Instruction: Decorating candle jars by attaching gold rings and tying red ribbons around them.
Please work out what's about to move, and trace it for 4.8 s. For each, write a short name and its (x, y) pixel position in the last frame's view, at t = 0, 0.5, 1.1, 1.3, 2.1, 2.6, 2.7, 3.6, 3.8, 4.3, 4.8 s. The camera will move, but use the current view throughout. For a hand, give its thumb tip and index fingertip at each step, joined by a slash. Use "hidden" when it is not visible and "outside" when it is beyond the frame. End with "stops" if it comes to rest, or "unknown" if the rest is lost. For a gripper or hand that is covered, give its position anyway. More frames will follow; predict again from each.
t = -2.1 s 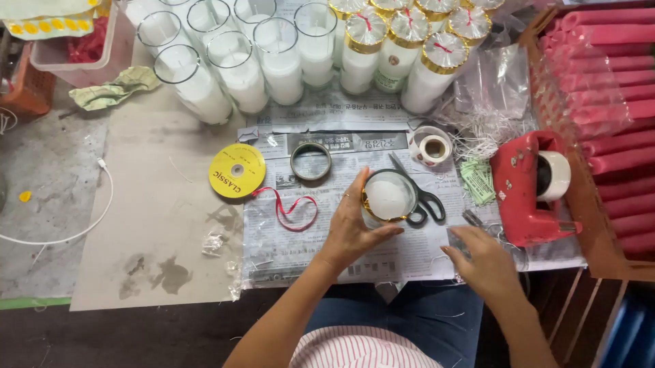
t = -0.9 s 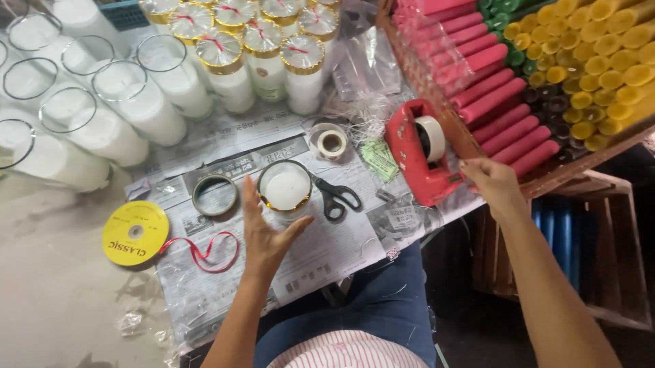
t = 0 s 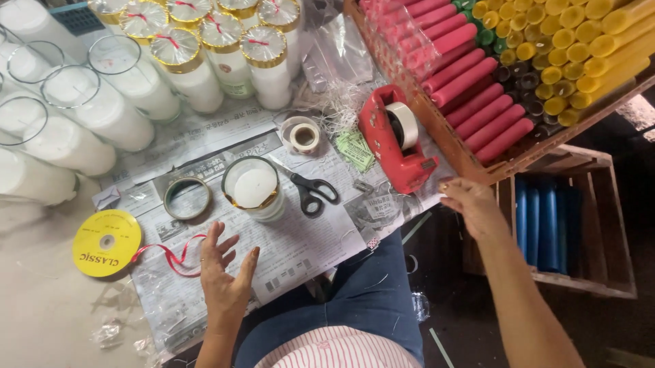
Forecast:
glass candle jar with gold rim: (254, 189) (254, 189) (254, 189) (254, 189) (254, 189) (254, 189) (254, 189) (246, 195) (234, 195) (248, 186) (243, 185)
strip of clear tape: (438, 192) (413, 210) (351, 230) (338, 229) (259, 221) (252, 213) (252, 210) (257, 209) hidden hidden hidden
left hand: (255, 252)/(216, 223) (267, 253)/(261, 238) (340, 239)/(336, 239) (319, 239)/(315, 239) (232, 230)/(228, 230) (227, 217)/(223, 218) (227, 215)/(222, 215) (222, 195)/(213, 193) (217, 219)/(215, 221) (246, 205)/(244, 212) (271, 204)/(259, 206)
right hand: (443, 188)/(441, 187) (418, 207)/(426, 219) (364, 216)/(361, 222) (373, 194)/(356, 198) (284, 211)/(289, 208) (278, 208)/(282, 208) (279, 207)/(282, 206) (285, 190)/(287, 185) (276, 216)/(270, 213) (258, 210)/(261, 209) (406, 136)/(403, 131)

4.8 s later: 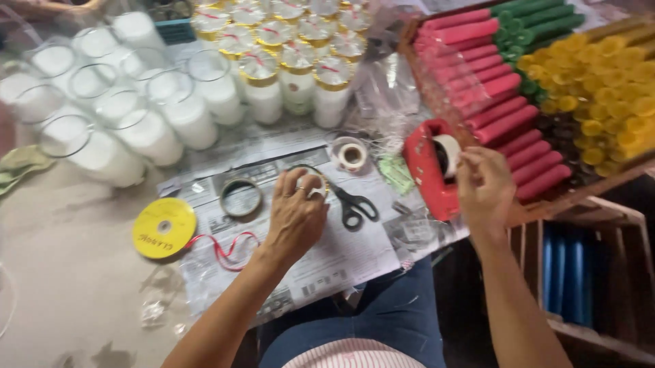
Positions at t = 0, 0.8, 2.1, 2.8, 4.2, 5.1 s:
strip of clear tape: hidden (488, 210) (328, 234) (328, 240) (305, 219) (310, 214)
left hand: (329, 206)/(318, 207) (287, 227)/(281, 216) (287, 239)/(265, 203) (310, 253)/(308, 254) (288, 214)/(283, 210) (281, 200)/(276, 200)
right hand: (463, 162)/(461, 157) (492, 210)/(492, 208) (333, 238)/(336, 239) (349, 208)/(340, 218) (324, 223)/(327, 221) (341, 207)/(343, 204)

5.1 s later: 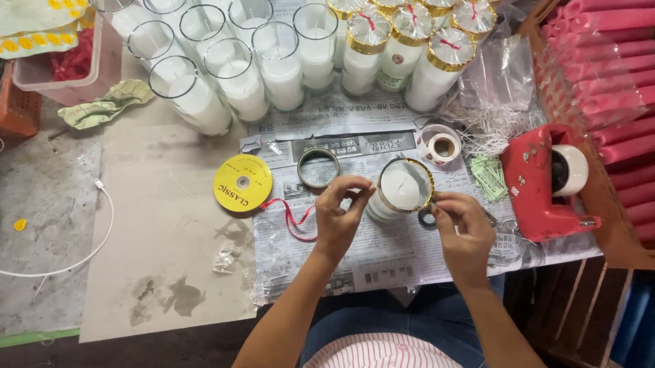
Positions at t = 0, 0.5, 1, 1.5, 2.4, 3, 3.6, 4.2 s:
glass candle jar with gold rim: (400, 190) (405, 185) (406, 191) (413, 193) (403, 191) (406, 201) stops
strip of clear tape: hidden hidden hidden (570, 198) (534, 250) (437, 238) (420, 242) (405, 229)
left hand: (374, 188)/(369, 188) (396, 203)/(397, 206) (405, 215)/(392, 212) (416, 220)/(406, 206) (392, 229)/(365, 169) (380, 236)/(361, 202) (405, 251)/(404, 251) (384, 229)/(380, 227)
right hand: (434, 208)/(439, 205) (408, 209)/(405, 206) (489, 207)/(500, 187) (582, 202)/(577, 204) (547, 253)/(545, 251) (441, 240)/(441, 249) (465, 229)/(437, 216) (424, 232)/(427, 229)

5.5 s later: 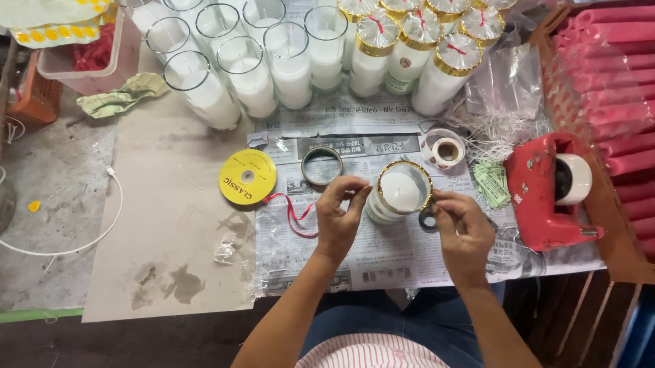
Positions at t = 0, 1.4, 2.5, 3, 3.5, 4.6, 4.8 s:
glass candle jar with gold rim: (399, 192) (402, 193) (401, 178) (393, 186) (396, 186) (392, 205) (391, 204)
left hand: (371, 187)/(367, 185) (408, 225)/(392, 158) (408, 194)/(376, 165) (384, 228)/(351, 180) (373, 229)/(362, 185) (361, 214)/(362, 178) (360, 215)/(364, 178)
right hand: (436, 207)/(438, 204) (577, 269)/(573, 257) (387, 200)/(393, 198) (449, 213)/(458, 196) (423, 218)/(430, 184) (531, 59)/(532, 58) (554, 49)/(555, 50)

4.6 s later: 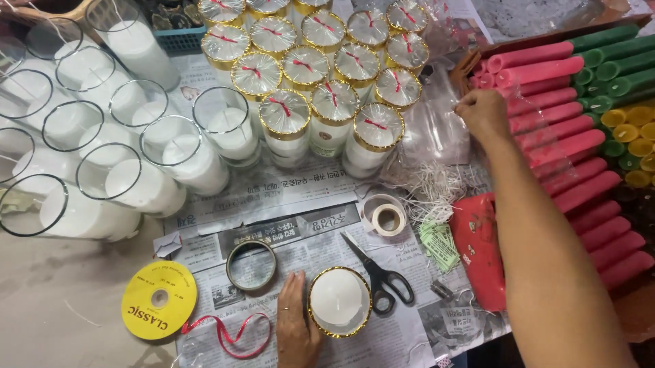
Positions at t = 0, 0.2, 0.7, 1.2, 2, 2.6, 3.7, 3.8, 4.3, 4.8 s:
glass candle jar with gold rim: (339, 302) (337, 300) (336, 299) (336, 299) (336, 280) (328, 350) stops
clear plastic wrapping sheet: (440, 128) (443, 120) (453, 106) (452, 97) (532, 138) outside outside outside outside outside
left hand: (307, 312)/(300, 275) (306, 313)/(302, 276) (305, 311)/(303, 279) (308, 304)/(304, 278) (304, 312)/(298, 281) outside outside outside outside outside
right hand: (455, 109)/(456, 108) (475, 99)/(477, 102) (497, 69)/(504, 92) (502, 61)/(502, 85) (606, 61)/(627, 111) outside outside outside outside outside

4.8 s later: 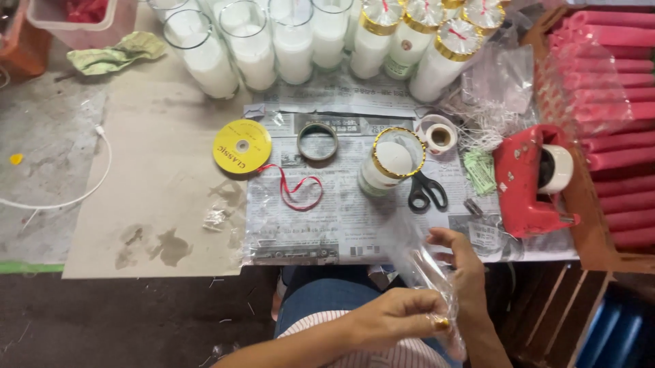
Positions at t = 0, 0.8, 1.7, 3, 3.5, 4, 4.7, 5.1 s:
glass candle jar with gold rim: (391, 162) (391, 162) (391, 162) (408, 171) (438, 180) (404, 202) (402, 182) (404, 180)
clear plastic wrapping sheet: (422, 271) (383, 239) (419, 256) (332, 182) (383, 203) (373, 212) (381, 205) (383, 202)
left hand: (447, 325)/(443, 336) (360, 226)/(363, 221) (386, 260)/(408, 247) (288, 198)/(311, 154) (373, 204)/(378, 176) (364, 208)/(374, 168) (364, 198)/(363, 181) (362, 190)/(366, 189)
right hand: (420, 260)/(432, 232) (390, 273)/(405, 269) (445, 258)/(448, 236) (406, 181)/(443, 136) (466, 199)/(498, 172) (399, 231)/(448, 183) (421, 177)/(416, 174) (414, 177)/(414, 178)

